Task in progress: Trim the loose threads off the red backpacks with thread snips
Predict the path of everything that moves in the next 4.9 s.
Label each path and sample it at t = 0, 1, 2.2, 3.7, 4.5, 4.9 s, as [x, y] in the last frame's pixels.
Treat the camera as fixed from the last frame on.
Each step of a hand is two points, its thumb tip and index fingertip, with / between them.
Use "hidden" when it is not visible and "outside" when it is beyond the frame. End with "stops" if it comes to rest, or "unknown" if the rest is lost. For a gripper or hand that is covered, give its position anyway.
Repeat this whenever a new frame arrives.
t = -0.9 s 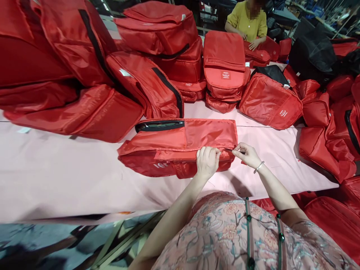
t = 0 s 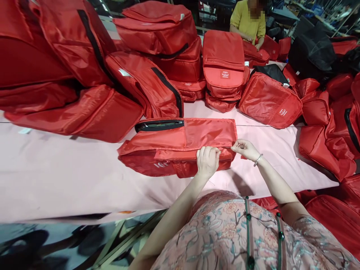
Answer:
red backpack: [179, 148] [178, 147] [180, 145] [177, 150] [169, 149] [171, 149]
black thread snips: [240, 146] [239, 143] hidden [197, 148] [210, 135] [210, 142]
left hand: [219, 152]/[217, 153] [227, 147]/[229, 145] [226, 150]/[225, 151] [182, 146]/[183, 149] [184, 148]/[186, 145] [185, 144]/[189, 146]
right hand: [230, 148]/[235, 150] [234, 142]/[233, 144] [237, 148]/[237, 154] [195, 149]/[199, 149] [211, 139]/[211, 140] [206, 144]/[211, 142]

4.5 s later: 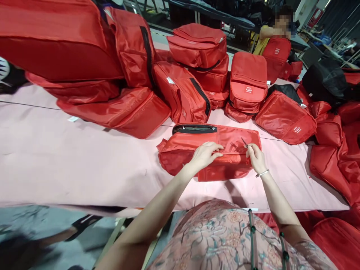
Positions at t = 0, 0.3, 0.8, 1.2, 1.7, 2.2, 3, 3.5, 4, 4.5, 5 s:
red backpack: [209, 151] [208, 152] [209, 152] [207, 152] [208, 151] [209, 151] [210, 151] [212, 152] [213, 153] [212, 162] [201, 154]
black thread snips: [245, 143] [241, 149] [240, 150] [240, 147] [247, 148] [242, 150] [241, 150] [262, 137] [260, 135] [269, 147] [254, 159]
left hand: [222, 152]/[222, 150] [221, 149]/[222, 151] [221, 153]/[222, 154] [229, 153]/[230, 152] [229, 149]/[230, 152] [229, 149]/[231, 151] [229, 149]/[231, 151] [215, 151]/[217, 150] [160, 147]/[161, 147] [150, 176]/[147, 171] [184, 190]/[182, 190]
right hand: [248, 147]/[244, 148] [238, 151]/[241, 149] [238, 152]/[241, 152] [239, 150]/[241, 151] [250, 149]/[248, 147] [247, 149]/[245, 147] [245, 149]/[243, 147] [260, 140]/[259, 137] [255, 135]/[257, 139] [260, 146]/[259, 143] [247, 160]/[247, 159]

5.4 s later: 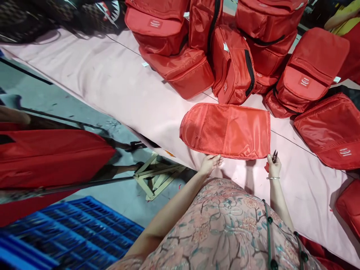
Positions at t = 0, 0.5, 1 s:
left hand: [222, 155]/[221, 157] [210, 153]/[207, 155] [194, 146]/[191, 150]

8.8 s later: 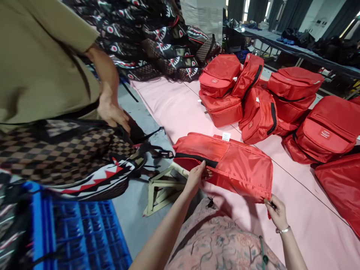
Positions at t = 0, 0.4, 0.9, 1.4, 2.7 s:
red backpack: [225, 166] [223, 165] [218, 163] [224, 157] [219, 159]
black thread snips: [272, 205] [278, 196] [277, 158] [266, 172] [255, 179]
left hand: [206, 161]/[209, 171] [206, 165]/[208, 173] [207, 167]/[209, 173] [224, 157]/[216, 145] [247, 189]/[245, 168]
right hand: [266, 202]/[265, 205] [272, 193]/[274, 201] [269, 158]/[269, 158] [257, 171]/[257, 171] [256, 184]/[256, 179]

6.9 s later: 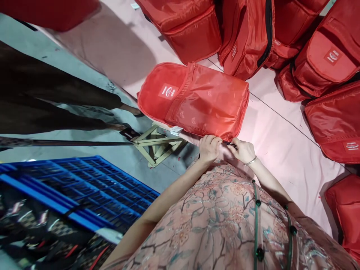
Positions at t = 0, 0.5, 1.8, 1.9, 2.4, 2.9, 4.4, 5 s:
red backpack: [194, 101] [194, 101] [197, 109] [195, 108] [194, 104] [195, 103] [213, 112] [213, 112]
black thread snips: [229, 144] [230, 143] [231, 149] [231, 149] [231, 148] [229, 146] hidden [212, 154]
left hand: [220, 142]/[221, 141] [221, 141]/[221, 141] [217, 143]/[217, 144] [216, 143]/[217, 144] [219, 141]/[220, 141] [219, 141]/[220, 142] [203, 153]/[203, 153] [206, 153]/[206, 154]
right hand: [229, 146]/[232, 143] [229, 145]/[232, 143] [227, 150]/[230, 150] [227, 150]/[230, 150] [229, 149]/[233, 147] [228, 148]/[231, 147] [247, 130]/[242, 127] [211, 158]/[212, 151]

